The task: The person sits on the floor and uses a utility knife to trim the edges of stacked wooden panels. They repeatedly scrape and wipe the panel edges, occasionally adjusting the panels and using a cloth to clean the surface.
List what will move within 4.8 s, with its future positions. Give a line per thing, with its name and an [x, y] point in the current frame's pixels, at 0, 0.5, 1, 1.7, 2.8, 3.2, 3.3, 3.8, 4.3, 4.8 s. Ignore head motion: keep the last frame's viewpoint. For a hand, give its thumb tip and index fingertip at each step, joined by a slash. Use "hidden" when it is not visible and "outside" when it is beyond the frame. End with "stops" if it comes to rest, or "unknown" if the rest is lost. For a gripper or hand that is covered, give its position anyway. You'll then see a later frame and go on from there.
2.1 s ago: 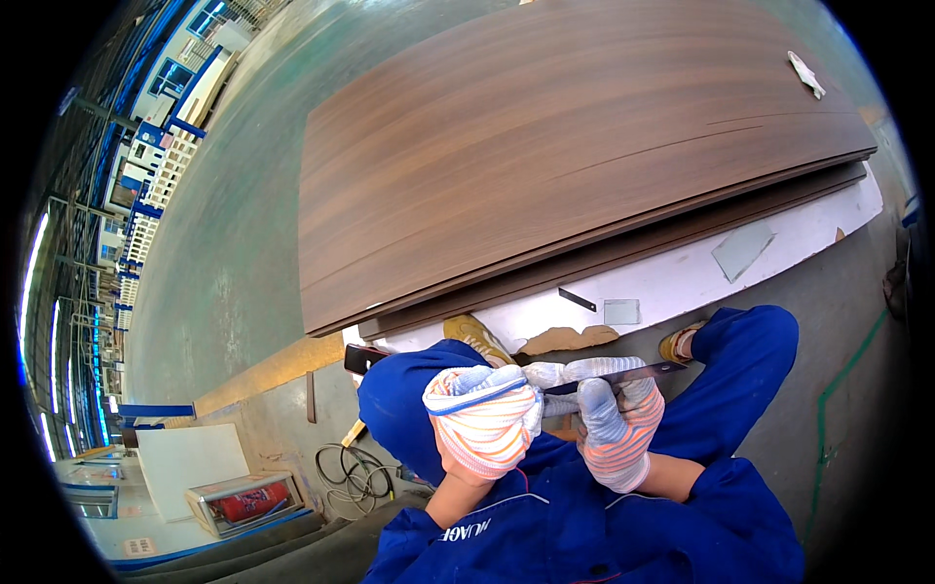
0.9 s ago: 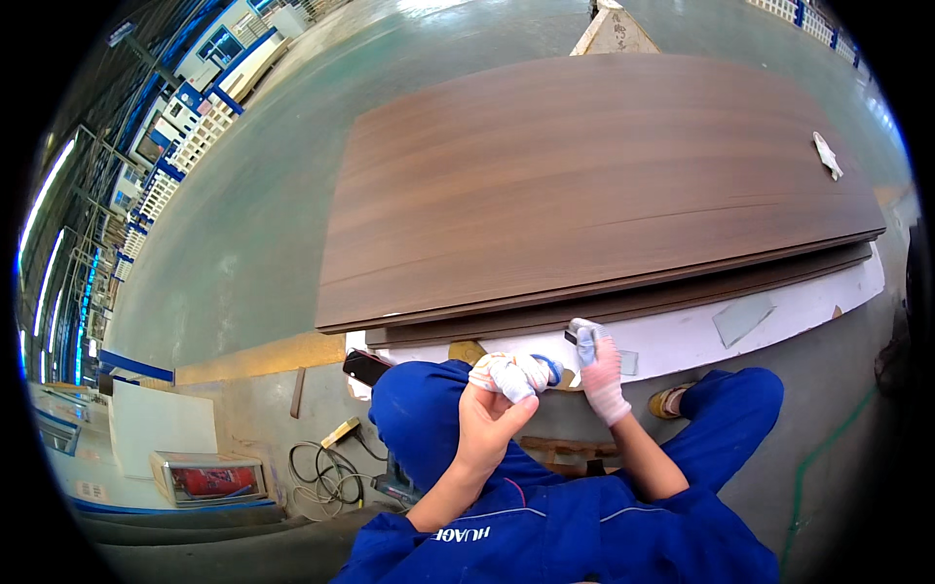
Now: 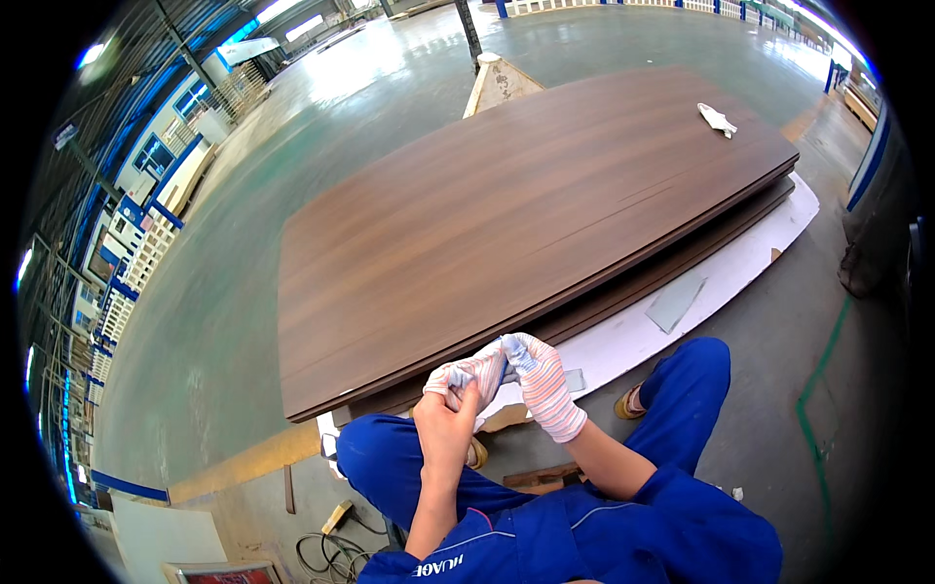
left hand: [472, 385]/[463, 379] [499, 395]/[495, 388] [553, 446]/[549, 442] [560, 358]/[557, 340] [559, 361]/[558, 345] [551, 360]/[549, 347] [548, 356]/[545, 344] [551, 350]/[562, 342] [538, 361]/[555, 349] [529, 346]/[542, 362]
right hand: [506, 347]/[497, 353] [497, 346]/[492, 350] [496, 306]/[492, 318] [567, 376]/[574, 372] [560, 374]/[564, 363] [554, 378]/[562, 370] [549, 385]/[560, 380] [533, 412]/[545, 411] [526, 455]/[530, 443] [521, 438]/[535, 436]

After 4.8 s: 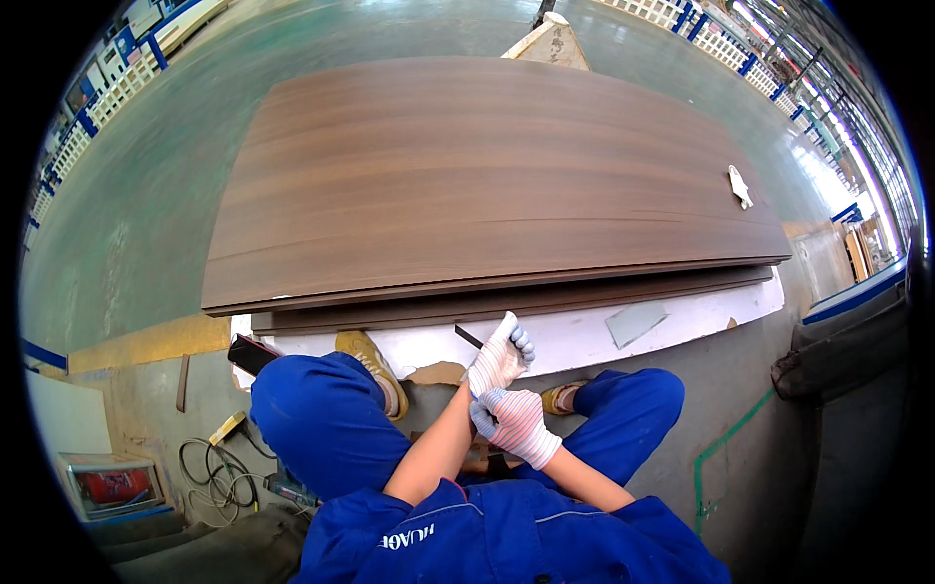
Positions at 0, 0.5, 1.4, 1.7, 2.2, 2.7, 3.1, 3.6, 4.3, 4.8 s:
left hand: [504, 312]/[512, 334] [524, 326]/[530, 343] [516, 364]/[518, 362] [529, 372]/[525, 370] [522, 378]/[517, 372] [537, 375]/[531, 370] [525, 383]/[523, 380] [497, 408]/[489, 405] [493, 409]/[483, 409] [494, 394]/[483, 395]
right hand: [474, 410]/[489, 412] [492, 396]/[504, 396] [527, 366]/[526, 356] [544, 361]/[540, 361] [531, 367]/[525, 376] [536, 373]/[535, 374] [535, 380]/[537, 375] [480, 419]/[483, 414] [482, 414]/[483, 411] [483, 413]/[475, 406]

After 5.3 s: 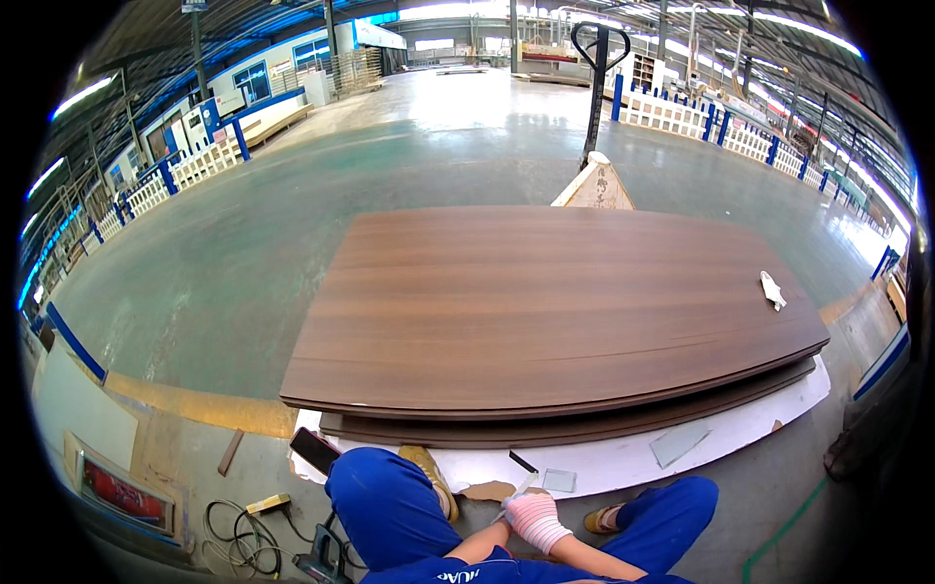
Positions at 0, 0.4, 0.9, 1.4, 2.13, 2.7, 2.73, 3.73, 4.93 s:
silver utility knife blade: [524, 485] [524, 485] [524, 485] [524, 485] [534, 490] [624, 410] [622, 403] [570, 367] [572, 371]
left hand: [531, 506]/[521, 508] [524, 501]/[515, 505] [517, 504]/[507, 514] [516, 485]/[517, 500] [522, 500]/[521, 499] [542, 339]/[543, 330] [540, 325]/[544, 315] [555, 374]/[565, 367] [576, 393]/[580, 387]
right hand: [513, 512]/[516, 511] [519, 511]/[523, 508] [505, 536]/[506, 527] [537, 518]/[537, 518] [524, 498]/[523, 499] [614, 422]/[601, 422] [618, 419]/[604, 420] [580, 408]/[572, 419] [578, 406]/[571, 417]

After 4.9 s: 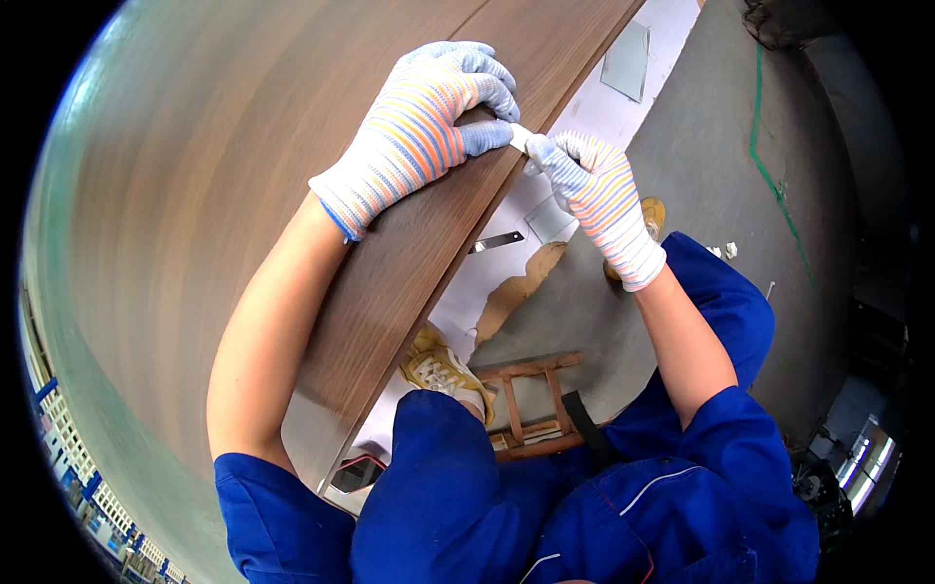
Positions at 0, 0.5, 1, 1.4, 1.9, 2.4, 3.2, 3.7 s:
silver utility knife blade: [522, 140] [507, 164] [477, 217] [467, 236] [453, 265] [437, 295] [406, 352] [393, 380]
left hand: [509, 131]/[500, 113] [489, 157]/[483, 137] [453, 208]/[448, 189] [443, 232]/[437, 208] [430, 263]/[426, 239] [412, 299]/[406, 275] [385, 358]/[377, 338] [376, 390]/[367, 374]
right hand: [534, 149]/[531, 172] [518, 172]/[518, 196] [489, 225]/[492, 234] [476, 248]/[483, 255] [459, 283]/[471, 282] [444, 309]/[452, 307] [414, 360]/[424, 362] [400, 390]/[414, 388]

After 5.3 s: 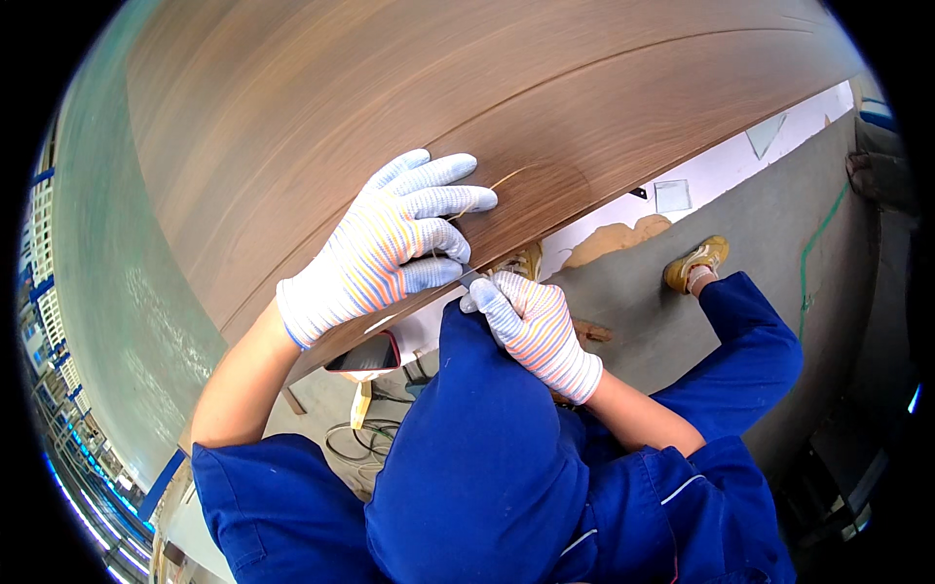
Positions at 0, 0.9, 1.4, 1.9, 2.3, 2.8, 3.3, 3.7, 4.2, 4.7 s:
silver utility knife blade: [470, 280] [614, 306] [650, 313] [637, 308] [634, 307] [633, 307] [628, 303] [618, 303] stops
left hand: [454, 280]/[452, 260] [385, 325]/[392, 290] [408, 310]/[456, 258] [368, 332]/[412, 277] [337, 349]/[372, 298] [425, 291]/[486, 229] [457, 266]/[525, 207] [568, 195]/[634, 145] [592, 178]/[657, 136] [561, 195]/[627, 146]
right hand: [476, 287]/[471, 302] [689, 301]/[681, 303] [656, 321]/[667, 327] [643, 315]/[653, 320] [641, 312]/[649, 317] [639, 311]/[648, 318] [635, 309]/[644, 316] [629, 310]/[637, 317] stops

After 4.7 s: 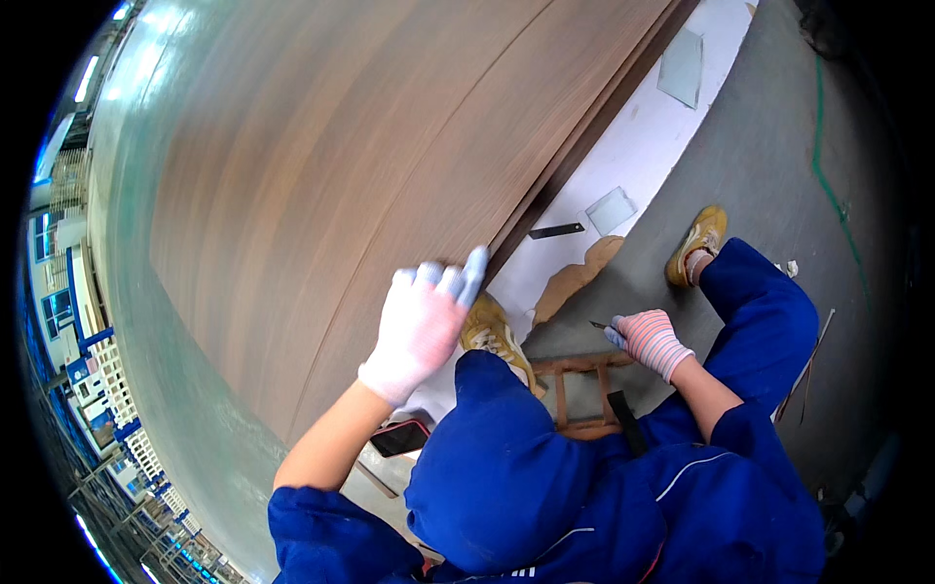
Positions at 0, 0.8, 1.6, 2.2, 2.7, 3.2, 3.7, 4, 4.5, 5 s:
silver utility knife blade: [600, 327] [595, 326] [590, 332] [552, 322] [497, 307] [421, 359] [435, 340] [439, 344] [448, 331] [439, 339]
left hand: [453, 300]/[481, 242] [447, 296]/[481, 237] [545, 148]/[578, 99] [392, 416]/[390, 394] [405, 544]/[395, 540] [356, 477]/[345, 473] [388, 348]/[388, 326] [414, 345]/[418, 331] [421, 332]/[415, 321] [412, 339]/[404, 330]
right hand: [612, 329]/[626, 332] [604, 332]/[618, 334] [602, 340]/[610, 339] [598, 298]/[597, 290] [523, 305]/[513, 290] [424, 362]/[437, 365] [438, 352]/[445, 357] [439, 346]/[448, 354] [446, 334]/[456, 338] [439, 344]/[449, 344]

